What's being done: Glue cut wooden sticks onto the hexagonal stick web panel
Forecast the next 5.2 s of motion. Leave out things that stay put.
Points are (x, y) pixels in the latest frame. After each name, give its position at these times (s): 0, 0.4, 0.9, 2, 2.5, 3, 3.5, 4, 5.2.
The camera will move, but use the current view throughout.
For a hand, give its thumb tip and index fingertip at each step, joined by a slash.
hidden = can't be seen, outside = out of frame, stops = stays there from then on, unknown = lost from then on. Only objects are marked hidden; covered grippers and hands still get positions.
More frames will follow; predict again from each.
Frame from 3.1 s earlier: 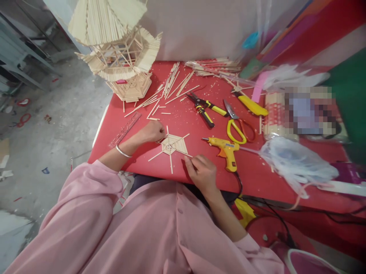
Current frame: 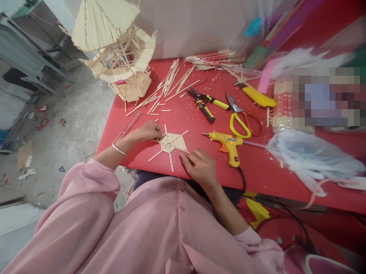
scissors with yellow and red handles: (239, 115) (239, 115) (239, 115) (239, 115) (239, 115) (234, 108) (245, 108) (184, 125) (175, 119)
short cut wooden stick: (161, 138) (161, 138) (161, 139) (162, 139) (164, 127) (179, 117) (171, 114) (167, 112) (159, 112)
left hand: (160, 138)/(159, 141) (160, 139)/(160, 142) (161, 138)/(160, 141) (161, 139)/(159, 141) (163, 131)/(161, 131) (183, 121)/(182, 118) (175, 116)/(176, 113) (171, 114)/(172, 114) (163, 112)/(162, 112)
right hand: (182, 155)/(186, 162) (178, 157)/(182, 160) (178, 157)/(182, 160) (178, 157)/(181, 160) (211, 146)/(211, 148) (228, 122)/(230, 116) (248, 116)/(261, 104) (181, 129)/(191, 112) (173, 123)/(178, 115)

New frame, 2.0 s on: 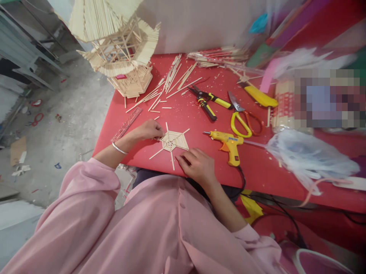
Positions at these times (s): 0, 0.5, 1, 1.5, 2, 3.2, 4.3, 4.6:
scissors with yellow and red handles: (240, 113) (240, 113) (236, 107) (247, 107) (186, 123) (177, 117) stops
short cut wooden stick: (162, 136) (166, 124) (182, 114) (174, 111) (169, 110) (161, 109) stops
left hand: (161, 136)/(160, 139) (165, 128)/(162, 129) (185, 119)/(184, 115) (177, 113)/(179, 111) (173, 111)/(174, 112) (165, 109)/(163, 109) stops
right hand: (178, 155)/(182, 158) (212, 145)/(212, 147) (230, 121)/(232, 115) (249, 115)/(263, 104) (183, 127)/(193, 110) (174, 121)/(179, 112) (172, 120)/(179, 109) (176, 120)/(182, 112)

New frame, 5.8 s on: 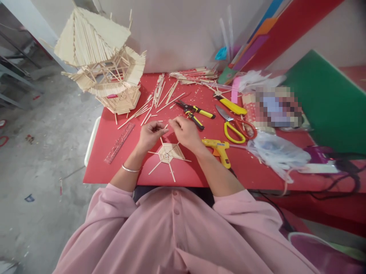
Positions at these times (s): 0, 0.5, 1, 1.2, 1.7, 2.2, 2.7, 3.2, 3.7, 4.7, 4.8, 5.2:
yellow hot glue gun: (218, 147) (218, 147) (218, 149) (220, 143) (190, 132) (185, 136) (173, 140) (172, 141) (172, 141) (192, 157) (193, 157) (199, 122)
short cut wooden stick: (166, 126) (156, 122) (159, 134) (160, 135) (158, 135) (159, 137) (158, 142) (158, 143) (159, 143) (164, 142) (163, 137) (159, 136)
left hand: (171, 129)/(164, 129) (160, 124)/(156, 124) (164, 136)/(159, 138) (163, 138)/(159, 139) (161, 138)/(158, 138) (163, 141)/(161, 140) (154, 148)/(156, 147) (153, 147)/(157, 148) (155, 148)/(161, 147) (162, 146)/(162, 144) (161, 141)/(161, 140) (159, 140)/(160, 140)
right hand: (171, 120)/(172, 127) (198, 128)/(198, 126) (220, 160)/(223, 157) (213, 157)/(217, 156) (183, 143)/(196, 142) (185, 144)/(191, 140) (179, 146)/(184, 143) (180, 146)/(184, 142) (180, 147)/(184, 142) (189, 166)/(199, 168) (191, 166)/(202, 169) (198, 136)/(209, 131)

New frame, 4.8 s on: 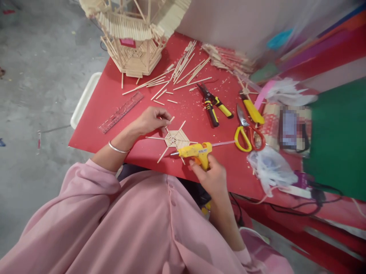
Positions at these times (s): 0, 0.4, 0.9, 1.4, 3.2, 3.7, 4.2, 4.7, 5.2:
yellow hot glue gun: (199, 151) (229, 116) (189, 118) (188, 118) (203, 117) (229, 160) (218, 148) (217, 164) (217, 164)
short cut wooden stick: (172, 120) (167, 117) (167, 119) (167, 119) (168, 120) (176, 127) (175, 128) stops
left hand: (168, 124)/(168, 123) (165, 121)/(167, 122) (163, 122)/(166, 124) (163, 122)/(165, 124) (164, 122)/(167, 124) (171, 125)/(173, 130) unknown
right hand: (192, 159)/(201, 164) (217, 131)/(231, 129) (194, 126)/(197, 123) (193, 126)/(196, 123) (206, 125)/(209, 123) (218, 168)/(226, 173) (215, 156)/(216, 146) (196, 148)/(191, 143) (187, 128)/(181, 130)

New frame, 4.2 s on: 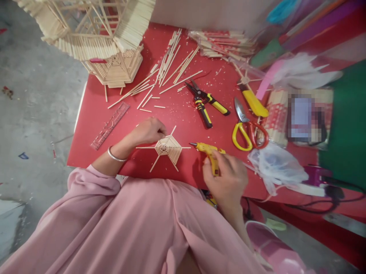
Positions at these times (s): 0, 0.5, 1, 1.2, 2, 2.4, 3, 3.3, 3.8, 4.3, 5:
right hand: (209, 161)/(210, 150) (188, 155)/(183, 149) (178, 135)/(173, 135) (175, 132)/(172, 135) (172, 135)/(170, 138) (172, 135)/(172, 138) (171, 135)/(170, 138) (177, 134)/(174, 135) (173, 142)/(169, 139) (170, 148)/(166, 144) (166, 151)/(162, 147)

